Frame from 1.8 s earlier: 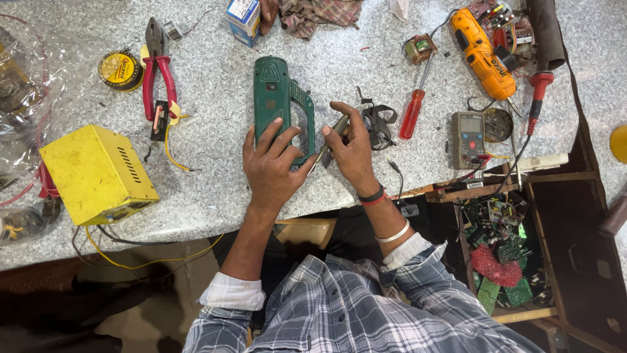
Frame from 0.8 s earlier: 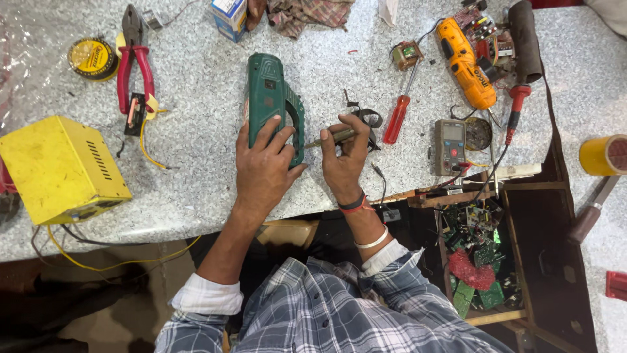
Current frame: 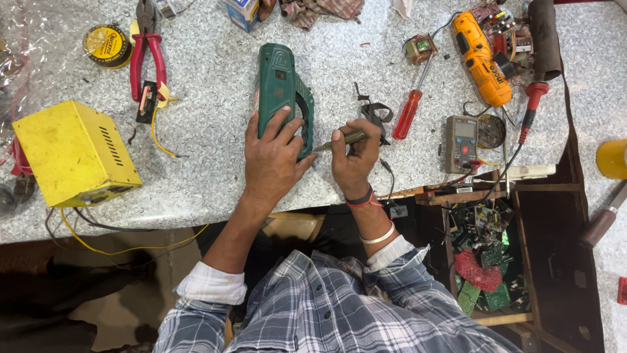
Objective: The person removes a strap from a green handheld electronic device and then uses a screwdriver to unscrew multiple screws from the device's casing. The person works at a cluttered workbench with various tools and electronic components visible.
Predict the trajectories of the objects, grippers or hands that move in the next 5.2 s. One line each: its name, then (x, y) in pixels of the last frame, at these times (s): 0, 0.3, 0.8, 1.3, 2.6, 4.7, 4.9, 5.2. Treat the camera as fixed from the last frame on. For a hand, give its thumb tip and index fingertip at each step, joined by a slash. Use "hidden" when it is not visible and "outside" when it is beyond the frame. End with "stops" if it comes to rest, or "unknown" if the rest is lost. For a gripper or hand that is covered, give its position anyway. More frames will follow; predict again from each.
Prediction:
green handheld device: (280, 99) (280, 100) (279, 97) (275, 98) (284, 107) (290, 100) (290, 100) (297, 88)
olive-handled screwdriver: (343, 140) (342, 133) (336, 139) (327, 145) (336, 145) (339, 140) (339, 139) (351, 131)
right hand: (335, 131)/(350, 120) (335, 126)/(352, 113) (328, 133)/(346, 122) (316, 141)/(329, 130) (313, 145)/(335, 136) (341, 140)/(350, 148) (342, 139)/(348, 147) (349, 130)/(359, 142)

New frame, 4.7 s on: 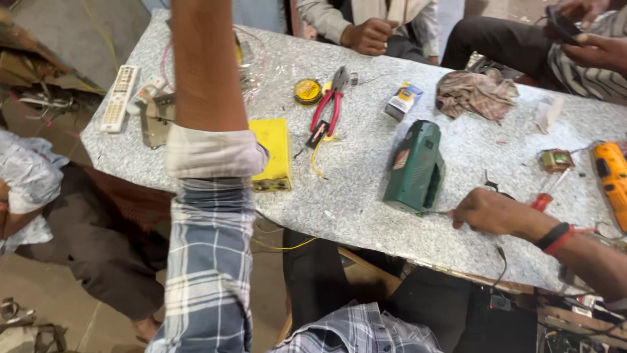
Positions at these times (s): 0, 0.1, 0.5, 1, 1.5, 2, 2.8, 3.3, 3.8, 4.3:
green handheld device: (415, 167) (415, 167) (425, 159) (430, 163) (428, 165) (427, 164) (423, 164) (418, 169) stops
olive-handled screwdriver: (449, 214) (449, 213) (463, 210) (468, 219) (470, 215) (467, 222) (451, 225) (444, 223) (443, 221) (436, 220)
right hand: (453, 215)/(456, 226) (455, 214)/(455, 224) (463, 208)/(468, 223) (464, 219)/(476, 234) (469, 221)/(486, 235) (472, 224)/(483, 230) (461, 233)/(460, 237) (448, 228)/(464, 243) (464, 229)/(467, 224) (458, 227)/(466, 223)

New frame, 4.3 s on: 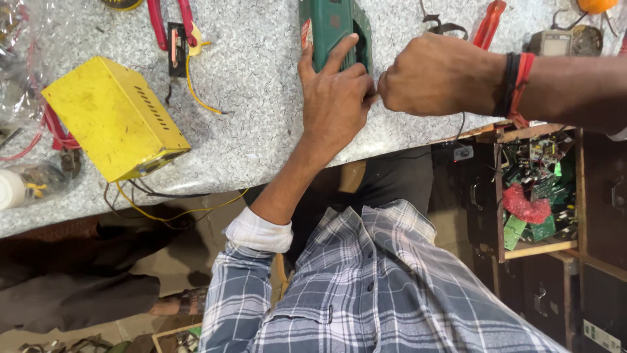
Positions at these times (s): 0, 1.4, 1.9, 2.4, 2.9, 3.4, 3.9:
green handheld device: (333, 32) (333, 32) (331, 32) (331, 40) (313, 48) (315, 54) (319, 54)
olive-handled screwdriver: (378, 93) (381, 91) (381, 92) (389, 85) (443, 81) (405, 78) (405, 72)
left hand: (377, 95)/(369, 90) (376, 93)/(368, 87) (369, 95)/(364, 84) (371, 94)/(364, 88) (352, 104)/(351, 88) (348, 98)/(349, 84) (347, 90)/(349, 82)
right hand: (404, 92)/(412, 82) (381, 92)/(422, 98) (382, 97)/(424, 102) (396, 94)/(406, 79) (424, 91)/(433, 70) (391, 85)/(416, 49) (389, 83)/(412, 61)

